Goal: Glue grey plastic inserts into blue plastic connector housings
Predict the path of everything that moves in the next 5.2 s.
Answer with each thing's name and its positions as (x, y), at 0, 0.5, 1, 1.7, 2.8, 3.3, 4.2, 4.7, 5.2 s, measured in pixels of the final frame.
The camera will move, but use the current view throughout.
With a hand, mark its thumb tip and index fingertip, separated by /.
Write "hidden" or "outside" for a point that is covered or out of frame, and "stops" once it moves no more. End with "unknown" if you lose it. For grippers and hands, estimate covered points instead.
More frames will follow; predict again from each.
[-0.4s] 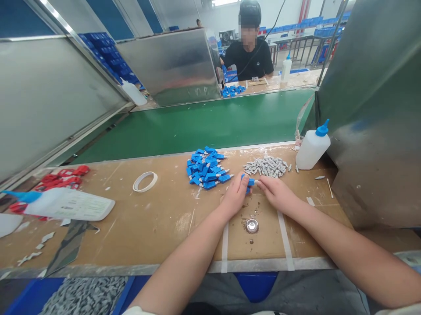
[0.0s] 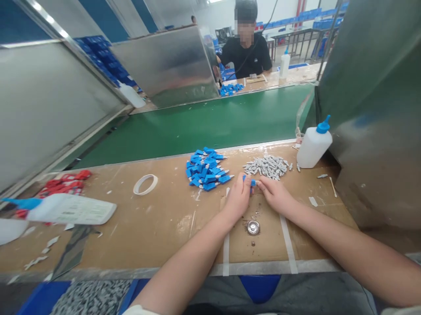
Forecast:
blue connector housing: hidden hidden (222, 182) (229, 179) (249, 188) (248, 186) (219, 170) stops
grey plastic insert: hidden hidden (259, 204) (253, 222) (258, 186) (256, 184) hidden hidden hidden
blue connector housing: hidden hidden hidden hidden hidden hidden hidden (241, 179) (248, 195)
left hand: (250, 176)/(251, 187) (214, 168)/(207, 163) (240, 171)/(243, 177) (241, 170)/(245, 172) (251, 174)/(248, 193) (246, 175)/(244, 193) (222, 168)/(212, 162) (247, 179)/(244, 171) (255, 178)/(255, 189)
right hand: (257, 183)/(263, 192) (269, 179)/(269, 178) (255, 198)/(262, 202) (257, 224)/(256, 225) (256, 182)/(257, 186) (256, 184)/(263, 191) (271, 171)/(271, 171) (266, 179)/(269, 180) (252, 189)/(254, 188)

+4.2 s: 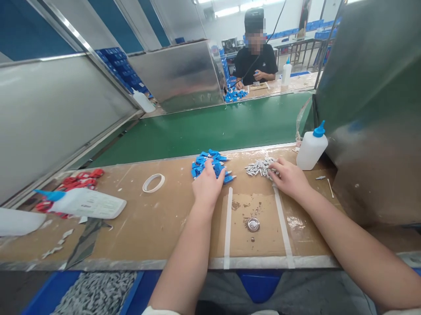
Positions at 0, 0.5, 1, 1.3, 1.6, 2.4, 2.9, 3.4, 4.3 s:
blue connector housing: hidden (242, 178) (248, 193) (247, 192) (244, 187) (237, 178) (244, 181) (249, 186) (248, 187)
grey plastic insert: hidden hidden hidden (254, 184) (255, 183) (258, 219) (263, 179) (257, 180) (254, 188)
left hand: (224, 168)/(215, 163) (247, 178)/(245, 171) (255, 177)/(255, 188) (253, 176)/(252, 188) (246, 171)/(250, 183) (237, 168)/(246, 169) (251, 178)/(248, 175) (249, 175)/(249, 191) (246, 176)/(241, 189)
right hand: (270, 172)/(270, 172) (265, 179)/(269, 181) (252, 187)/(254, 187) (253, 186)/(255, 184) (256, 182)/(259, 184) (260, 220)/(260, 217) (263, 174)/(270, 180) (258, 177)/(264, 183) (259, 190)/(258, 195)

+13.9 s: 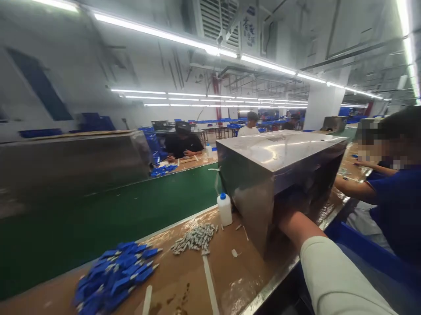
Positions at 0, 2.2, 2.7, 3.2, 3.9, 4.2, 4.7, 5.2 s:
blue connector housing: hidden hidden hidden hidden outside outside (171, 254) (177, 254)
grey plastic insert: hidden hidden hidden hidden hidden (206, 251) (183, 297) (182, 309)

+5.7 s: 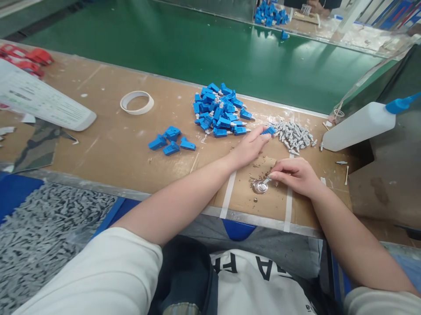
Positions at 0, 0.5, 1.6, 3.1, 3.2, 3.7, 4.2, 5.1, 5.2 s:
blue connector housing: (269, 131) (268, 141) (267, 154) (184, 112) stops
grey plastic insert: (266, 180) (272, 178) (274, 155) hidden hidden hidden hidden hidden hidden
blue connector housing: hidden hidden hidden (186, 146) (188, 147) (270, 136) (263, 145) (266, 151) (268, 152)
grey plastic insert: hidden hidden hidden (289, 158) (284, 162) (272, 174) (267, 181) (275, 152) (274, 154)
left hand: (271, 135)/(270, 138) (270, 130)/(262, 146) (271, 140)/(256, 152) (194, 146)/(193, 140) (194, 152)/(194, 148) (278, 147)/(276, 137) (275, 153)/(271, 147) (269, 136)/(270, 138) (269, 137)/(270, 137)
right hand: (268, 176)/(272, 182) (275, 172)/(277, 179) (275, 157)/(276, 164) (291, 151)/(285, 154) (289, 156)/(278, 157) (273, 168)/(278, 178) (266, 178)/(281, 185) (277, 155)/(275, 154) (275, 154)/(272, 154)

